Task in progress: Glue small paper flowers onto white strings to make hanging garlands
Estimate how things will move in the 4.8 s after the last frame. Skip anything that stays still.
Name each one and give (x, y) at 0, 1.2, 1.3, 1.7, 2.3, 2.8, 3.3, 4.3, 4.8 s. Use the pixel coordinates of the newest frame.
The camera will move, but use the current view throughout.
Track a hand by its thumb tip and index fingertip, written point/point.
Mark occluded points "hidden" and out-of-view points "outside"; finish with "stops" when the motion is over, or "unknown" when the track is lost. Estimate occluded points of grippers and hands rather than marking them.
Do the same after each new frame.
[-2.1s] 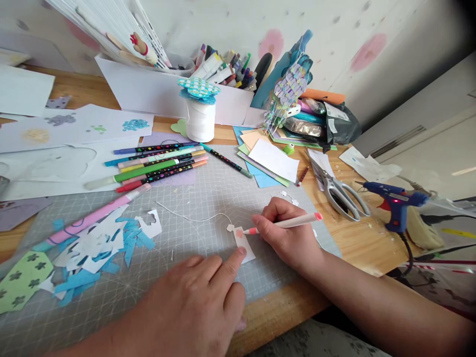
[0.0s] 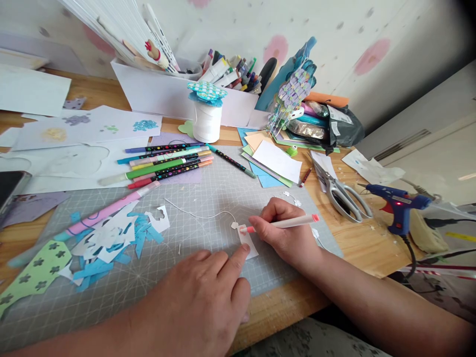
white marker with coral ends: (281, 224) (284, 222) (284, 223) (287, 222) (287, 222) (305, 214) (408, 226) (386, 260) (376, 327)
left hand: (236, 295)/(234, 296) (233, 294)/(234, 295) (235, 294)/(235, 295) (239, 296)/(235, 295) (238, 296)/(236, 294) (236, 297)/(237, 289) (250, 288)/(246, 286) (258, 290)/(252, 287) (277, 301)/(239, 311)
right hand: (251, 219)/(269, 229) (253, 219)/(271, 229) (253, 219)/(271, 230) (256, 216)/(274, 227) (257, 215)/(272, 225) (272, 203)/(288, 216) (383, 204)/(351, 210) (333, 238)/(336, 241) (311, 304)/(317, 288)

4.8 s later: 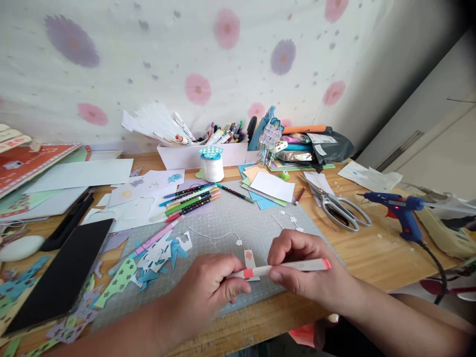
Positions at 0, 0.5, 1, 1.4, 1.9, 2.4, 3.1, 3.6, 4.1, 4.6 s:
white marker with coral ends: (283, 268) (256, 204) (230, 211) (231, 200) stops
black dotted marker with orange end: (193, 204) (193, 204) (193, 204) (180, 189) (281, 276) (293, 249) (287, 246) stops
left hand: (255, 279)/(237, 295) (223, 240)/(218, 216) (239, 287)/(231, 297) (218, 256)/(223, 253) (251, 288)/(237, 294) (244, 309)/(249, 290) (239, 304)/(246, 285) stops
right hand: (268, 272)/(280, 269) (245, 213)/(243, 213) (219, 199)/(210, 203) (200, 190)/(197, 189) (253, 291)/(261, 276) (262, 248)/(273, 252) (258, 244)/(269, 254) stops

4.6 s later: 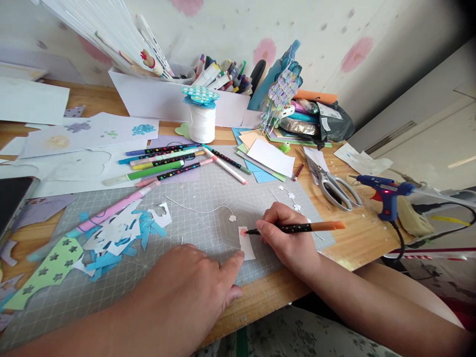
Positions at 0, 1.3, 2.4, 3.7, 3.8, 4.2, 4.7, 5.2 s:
black dotted marker with orange end: (295, 228) (296, 228) (434, 234) (305, 267) (309, 252) (244, 221) (253, 221) (253, 221)
small white paper strip: (246, 244) (246, 244) (225, 266) (225, 266) (225, 266) (223, 262) (225, 255) (223, 224)
left hand: (229, 286)/(236, 263) (231, 289)/(236, 263) (232, 260)/(225, 264) (231, 247)/(215, 257) (228, 236)/(220, 231) (233, 284)/(218, 264) (224, 276)/(211, 262) (234, 233)/(218, 239)
right hand: (258, 223)/(270, 235) (258, 222)/(269, 234) (319, 200)/(329, 208) (263, 251)/(273, 253) (269, 235)/(274, 236) (253, 218)/(229, 211) (235, 249)/(229, 245) (341, 186)/(336, 180)

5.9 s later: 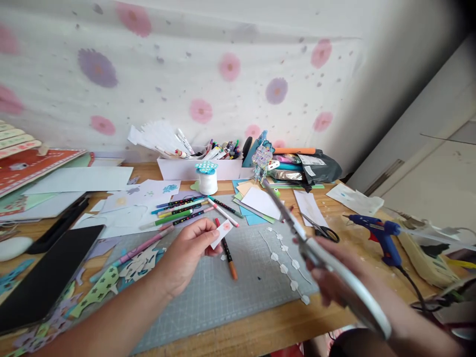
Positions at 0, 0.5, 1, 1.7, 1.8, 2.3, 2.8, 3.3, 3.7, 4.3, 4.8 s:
small white paper strip: (221, 233) (205, 231) (207, 238) (200, 234) (200, 234) (200, 234) (200, 234) hidden hidden hidden hidden
small pink paper flower cutout: hidden hidden hidden hidden hidden (231, 250) (243, 261) (221, 233) (208, 230) stops
large silver scissors: (312, 250) (251, 286) (249, 288) (269, 288) (281, 280) (275, 248) (262, 238) (266, 260) (247, 288) (248, 290) (251, 290)
left hand: (222, 229)/(217, 239) (207, 225)/(198, 234) (212, 232)/(200, 241) (202, 223)/(199, 229) (200, 225)/(197, 229) (233, 248)/(224, 244) (239, 261)/(238, 265) (221, 237)/(222, 248) (210, 232)/(208, 243) (210, 233)/(204, 248) (210, 234)/(207, 248)
right hand: (307, 270)/(296, 245) (253, 311)/(242, 295) (246, 311)/(245, 311) (271, 311)/(261, 302) (285, 297)/(270, 280) (259, 275)/(259, 253) (246, 262)/(251, 237) (262, 275)/(253, 265) (249, 319)/(240, 295) (252, 322)/(240, 297) (252, 315)/(240, 299)

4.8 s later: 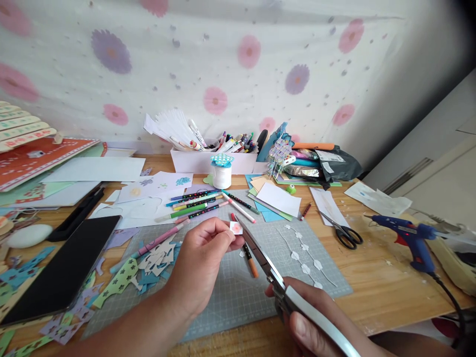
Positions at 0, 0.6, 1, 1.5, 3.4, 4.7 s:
small pink paper flower cutout: (236, 228) (235, 229) (235, 231) (236, 233) (238, 233) (234, 238)
large silver scissors: (285, 292) (291, 296) (293, 296) (292, 297) hidden (294, 299)
right hand: (291, 320)/(267, 298) (298, 328)/(274, 294) (311, 336)/(277, 294) (307, 330)/(276, 293) unknown

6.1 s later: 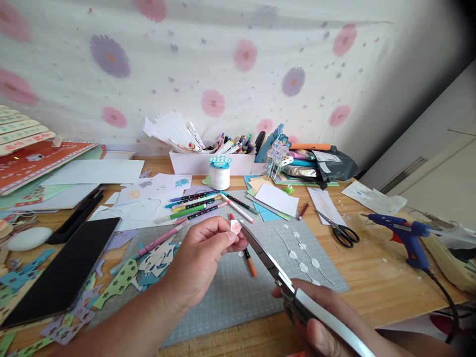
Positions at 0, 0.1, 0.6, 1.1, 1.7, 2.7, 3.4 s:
right hand: (305, 328)/(279, 294) (305, 328)/(280, 294) (306, 330)/(281, 291) (310, 331)/(281, 293) (311, 346)/(283, 294) (307, 335)/(280, 290) (308, 327)/(277, 293)

